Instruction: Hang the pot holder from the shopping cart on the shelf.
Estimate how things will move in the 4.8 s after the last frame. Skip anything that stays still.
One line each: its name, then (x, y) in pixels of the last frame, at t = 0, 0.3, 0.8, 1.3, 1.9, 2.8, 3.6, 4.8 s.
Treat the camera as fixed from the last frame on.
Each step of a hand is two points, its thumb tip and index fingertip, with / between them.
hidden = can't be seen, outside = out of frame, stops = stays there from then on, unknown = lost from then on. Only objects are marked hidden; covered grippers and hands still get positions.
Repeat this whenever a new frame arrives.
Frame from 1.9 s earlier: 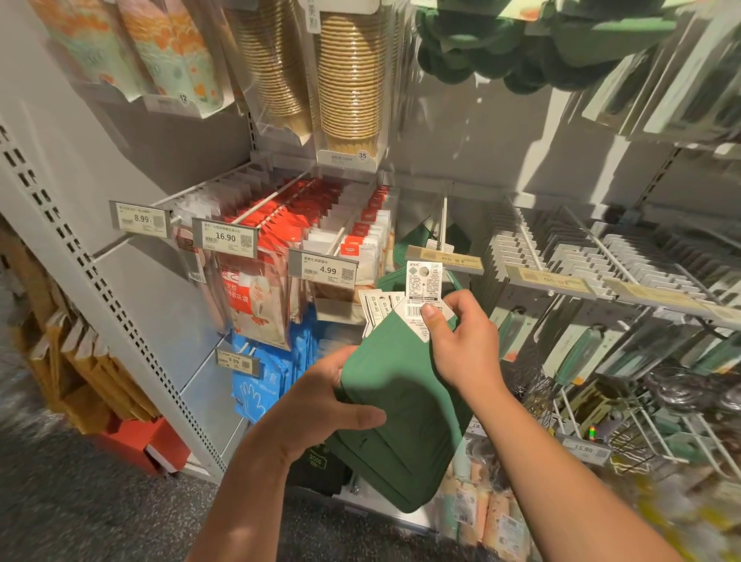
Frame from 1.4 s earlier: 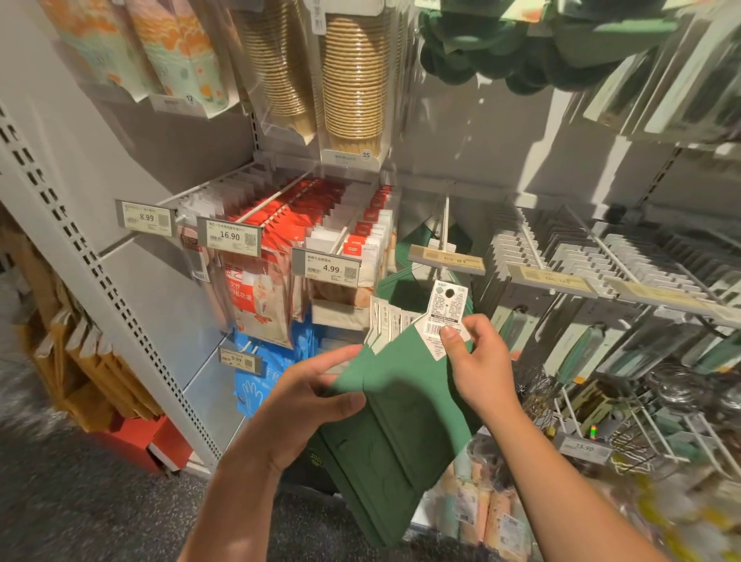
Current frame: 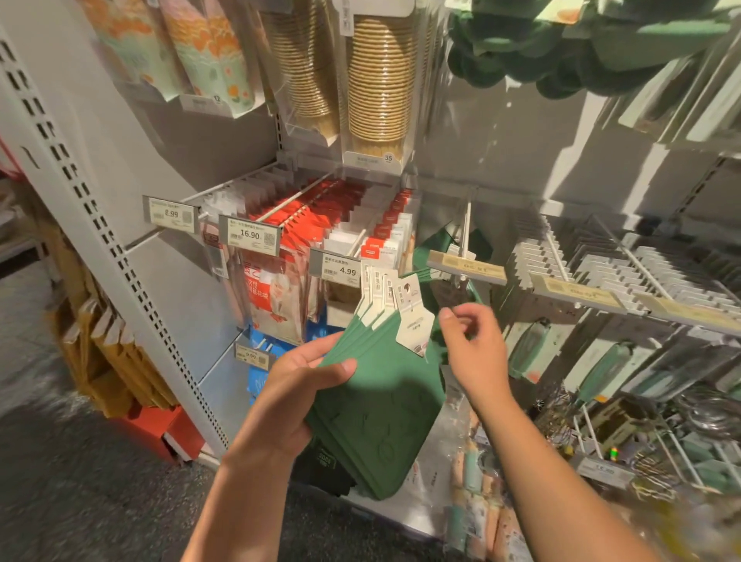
stack of green pot holders: (373, 403) (389, 421) (397, 416) (399, 408) (394, 409) (395, 407) (354, 399) (374, 409)
green pot holder: (382, 400) (399, 418) (410, 414) (413, 406) (407, 413) (418, 408) (431, 373) (448, 305)
green pot holder: hidden hidden hidden hidden hidden hidden (359, 401) (378, 412)
left hand: (353, 370)/(364, 338) (373, 371)/(395, 357) (378, 378)/(390, 382) (380, 365)/(396, 375) (379, 361)/(390, 366) (384, 366)/(394, 376) (358, 363)/(363, 362) (359, 372)/(368, 370)
right hand: (444, 311)/(449, 312) (421, 342)/(421, 341) (429, 363)/(432, 345) (434, 348)/(439, 329) (441, 351)/(445, 336) (454, 349)/(457, 335) (468, 314)/(477, 312) (430, 318)/(422, 315)

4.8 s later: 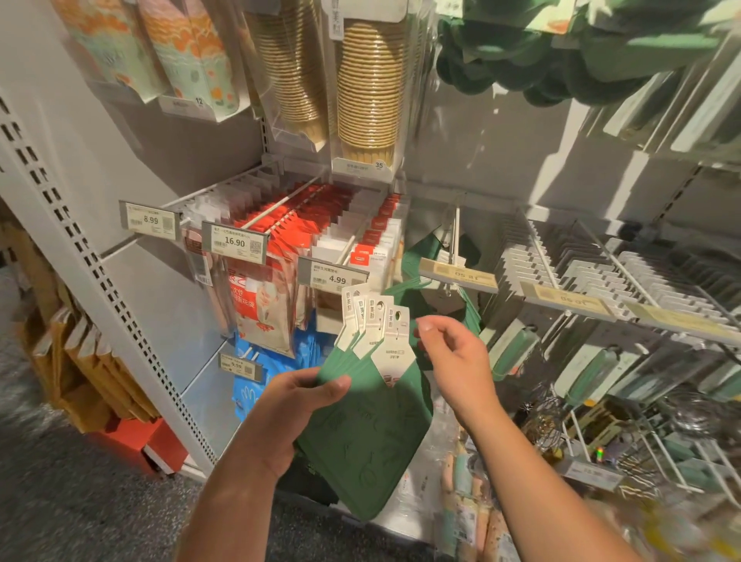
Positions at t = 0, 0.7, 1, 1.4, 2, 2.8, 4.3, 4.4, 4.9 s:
stack of green pot holders: (366, 423) (369, 425) (359, 409) (344, 406) (334, 396) (364, 408) (340, 402) (338, 396) (325, 383)
green pot holder: (370, 426) (384, 432) (403, 416) (431, 391) (436, 354) (415, 311) (415, 311) (415, 311) hidden
green pot holder: hidden hidden hidden (351, 417) (336, 401) (363, 407) (418, 392) (419, 383) (427, 361)
green pot holder: hidden hidden hidden hidden hidden hidden (340, 403) (338, 398) (325, 384)
left hand: (350, 385)/(360, 382) (356, 376)/(369, 385) (351, 372)/(363, 376) (339, 366)/(353, 374) (321, 362)/(333, 372) (357, 374)/(361, 382) (333, 349)/(340, 364) (331, 345)/(338, 359) (312, 343)/(328, 355)
right hand: (422, 327)/(414, 324) (403, 344)/(416, 334) (434, 340)/(439, 324) (450, 320)/(450, 304) (456, 298)/(461, 288) (412, 319)/(406, 322) (443, 325)/(443, 304) (446, 320)/(448, 303) (448, 303)/(453, 311)

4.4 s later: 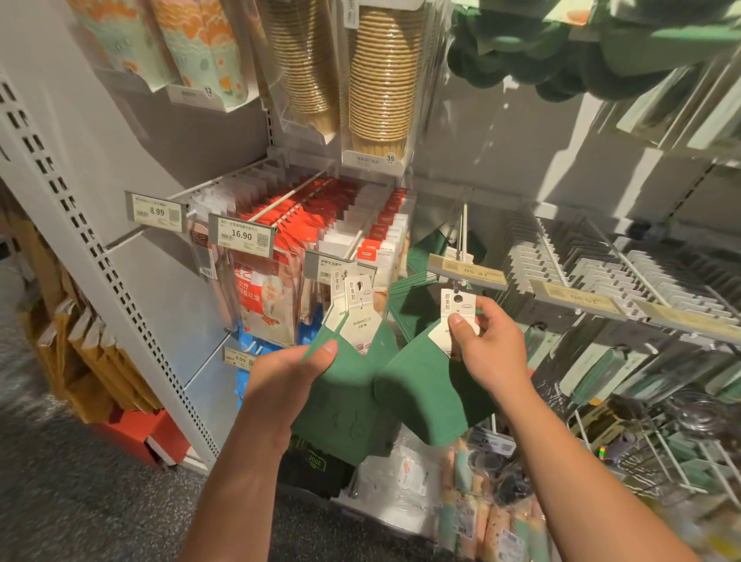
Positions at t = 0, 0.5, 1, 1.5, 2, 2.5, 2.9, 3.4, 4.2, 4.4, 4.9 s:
stack of green pot holders: (345, 392) (332, 378) (347, 392) (370, 416) (371, 416) (348, 402) (340, 395) (347, 391) (400, 402) (411, 406) (434, 384)
green pot holder: (432, 380) (438, 358) (439, 332) (444, 328) (444, 328) (444, 328) hidden hidden hidden hidden hidden
green pot holder: (347, 394) (332, 379) (342, 399) (376, 429) (384, 434) (433, 401) (433, 379) (440, 327) (448, 306) stops
left hand: (339, 340)/(345, 354) (320, 338)/(336, 350) (328, 347)/(342, 357) (362, 356)/(362, 380) (362, 359)/(366, 385) (338, 353)/(353, 366) (323, 347)/(338, 362) (330, 344)/(335, 354) (390, 361)/(360, 400) (390, 358)/(383, 383) (381, 361)/(388, 354)
right hand: (454, 317)/(456, 300) (456, 300)/(460, 308) (450, 308)/(481, 302) (402, 325)/(401, 312) (409, 338)/(416, 340) (458, 324)/(459, 324) (460, 302)/(465, 313) (451, 303)/(475, 298) (432, 320)/(428, 343) (448, 322)/(449, 353) (461, 302)/(475, 338)

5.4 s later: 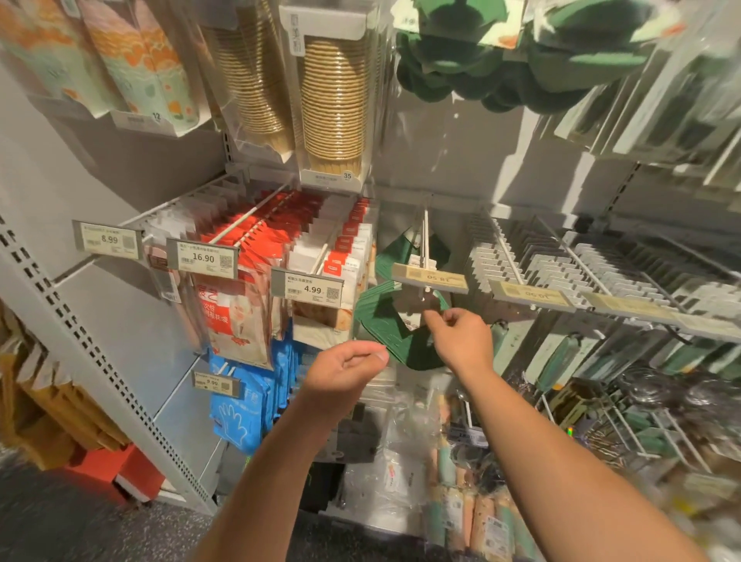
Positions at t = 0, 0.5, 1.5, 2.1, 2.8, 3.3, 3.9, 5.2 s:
left hand: (381, 357)/(387, 351) (536, 486)/(529, 492) outside outside outside outside outside outside
right hand: (430, 310)/(432, 325) (580, 518)/(575, 542) outside outside outside outside outside outside

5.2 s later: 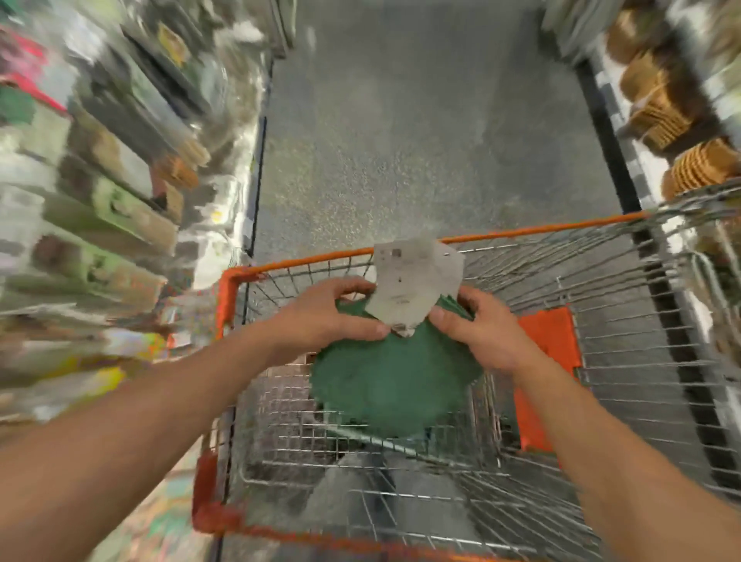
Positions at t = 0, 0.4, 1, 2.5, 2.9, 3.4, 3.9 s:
stack of green pot holders: (394, 373) (318, 419) outside hidden hidden hidden hidden
green pot holder: (394, 369) (325, 412) outside hidden hidden hidden hidden
left hand: (394, 341)/(381, 296) (261, 440)/(292, 364) outside unknown
right hand: (426, 315)/(427, 306) (395, 297)/(378, 302) outside unknown

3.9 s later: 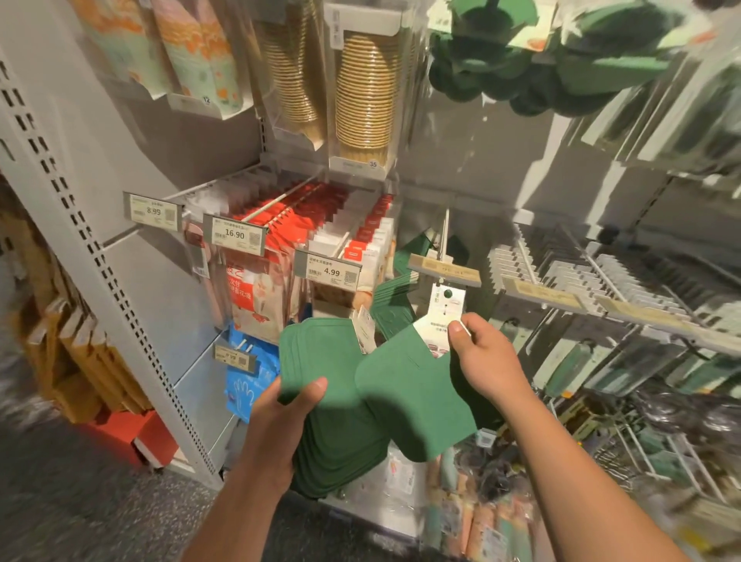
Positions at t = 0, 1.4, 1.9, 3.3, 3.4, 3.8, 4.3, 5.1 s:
stack of green pot holders: (333, 406) (344, 412) (340, 418) (320, 405) (321, 405) (327, 406) (345, 416) (345, 415)
green pot holder: (421, 388) (430, 322) (430, 322) hidden hidden hidden hidden hidden
green pot holder: (342, 394) (351, 393) (357, 398) (423, 374) (429, 365) (423, 350) (424, 327) (424, 327)
green pot holder: hidden hidden hidden (328, 391) (328, 390) (333, 390) (352, 401) (354, 401)
left hand: (329, 384)/(325, 368) (315, 389)/(324, 372) (312, 380)/(319, 371) (292, 379)/(299, 360) (290, 379)/(297, 360) (294, 380)/(302, 362) (319, 387)/(318, 371) (307, 380)/(322, 374)
right hand: (454, 322)/(454, 341) (383, 333)/(394, 318) (407, 340)/(406, 340) (439, 296)/(446, 318) (440, 297)/(451, 316) (426, 316)/(445, 305) (385, 327)/(373, 344) (384, 337)/(403, 352)

